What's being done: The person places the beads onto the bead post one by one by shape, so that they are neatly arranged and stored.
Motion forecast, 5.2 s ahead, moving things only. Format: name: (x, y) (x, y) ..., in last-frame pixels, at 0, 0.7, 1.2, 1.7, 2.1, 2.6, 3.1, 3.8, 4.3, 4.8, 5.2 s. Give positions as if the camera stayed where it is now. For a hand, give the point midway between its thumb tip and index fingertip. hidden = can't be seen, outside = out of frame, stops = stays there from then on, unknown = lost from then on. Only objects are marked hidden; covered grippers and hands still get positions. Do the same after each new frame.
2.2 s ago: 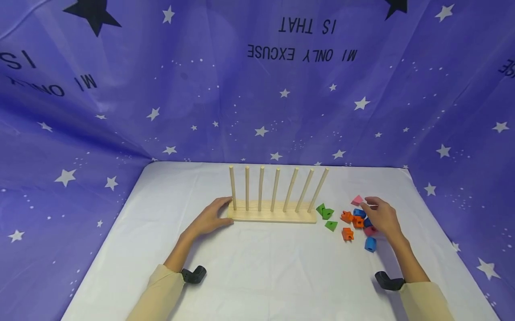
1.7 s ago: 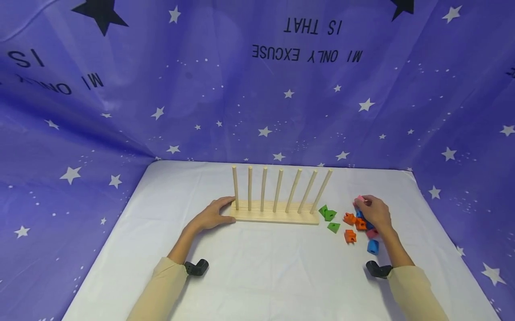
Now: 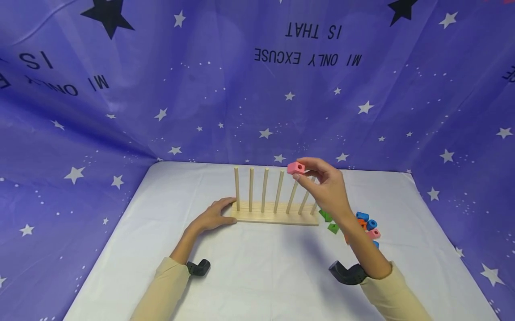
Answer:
pink bead: (295, 168) (241, 163) (237, 165) (236, 172) (238, 193) (238, 206) stops
right hand: (295, 170) (239, 163) (234, 165) (235, 171) (235, 193) (237, 206) (238, 207) (253, 218) (344, 223) (382, 234) (376, 235)

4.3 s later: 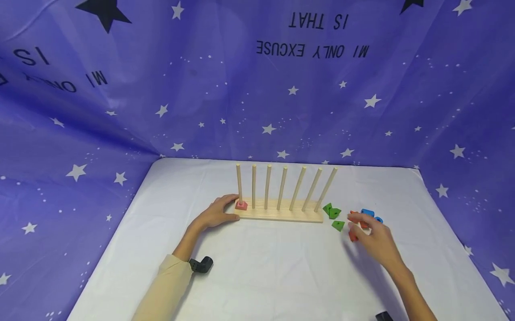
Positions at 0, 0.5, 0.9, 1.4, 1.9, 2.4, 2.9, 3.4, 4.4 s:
pink bead: (379, 232) (379, 232) (378, 232) (378, 233) (376, 218) (332, 194) (272, 174) (239, 163) (239, 190)
right hand: (348, 221) (388, 232) (382, 233) (382, 235) (379, 221) (337, 197) (273, 175) (239, 163) (239, 190)

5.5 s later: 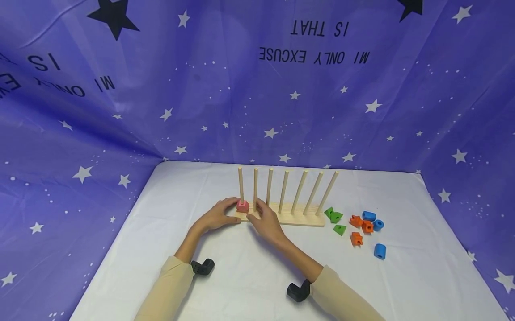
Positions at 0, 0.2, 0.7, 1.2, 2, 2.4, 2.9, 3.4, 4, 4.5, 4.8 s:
blue cylinder bead: (378, 225) (378, 225) (378, 225) (378, 225) (379, 225) (384, 221) (369, 196) (300, 177) (257, 162) (255, 170) (254, 178)
right hand: (250, 206) (255, 212) (319, 213) (387, 216) (379, 226) (385, 221) (370, 196) (300, 178) (253, 162) (252, 171) (252, 179)

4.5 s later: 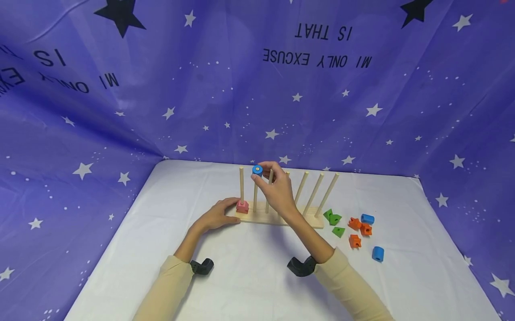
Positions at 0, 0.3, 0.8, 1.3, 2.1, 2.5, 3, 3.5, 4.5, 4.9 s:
blue cylinder bead: (257, 170) (256, 179) (255, 203) (254, 207) stops
blue cylinder bead: (377, 254) (377, 254) (377, 254) (377, 254) (377, 254) (378, 253) (378, 253) (374, 250) (323, 204) (289, 184)
right hand: (254, 171) (253, 179) (252, 204) (252, 208) (286, 227) (345, 237) (385, 253) (378, 252) (321, 205) (285, 187)

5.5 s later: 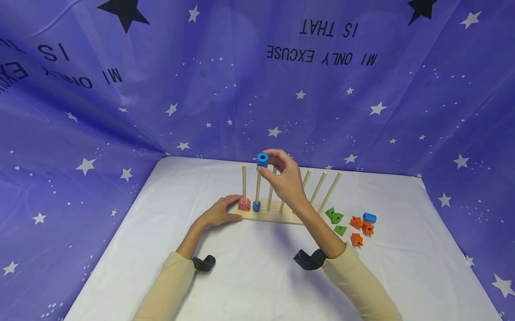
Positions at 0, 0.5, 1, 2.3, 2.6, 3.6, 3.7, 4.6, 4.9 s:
blue cylinder bead: (262, 160) (260, 167) (258, 192) (257, 201) stops
blue cylinder bead: (369, 218) (369, 218) (369, 218) (369, 218) (370, 217) (371, 217) (371, 217) (361, 185) (331, 179)
right hand: (259, 162) (256, 168) (254, 193) (310, 216) (351, 215) (373, 219) (373, 219) (360, 186) (328, 180)

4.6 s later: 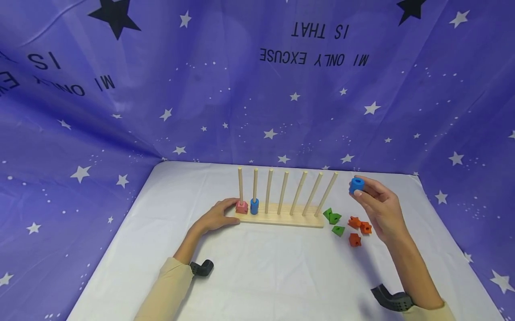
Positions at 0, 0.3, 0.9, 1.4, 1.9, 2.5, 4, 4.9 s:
blue cylinder bead: (356, 185) (326, 179) (269, 168) (254, 165) (255, 174) (255, 197) stops
orange star bead: (355, 240) (355, 240) (355, 240) (355, 240) (355, 240) (355, 240) (354, 239) (344, 218)
right hand: (356, 186) (323, 181) (267, 171) (251, 167) (252, 175) (251, 198) (357, 236) (342, 220)

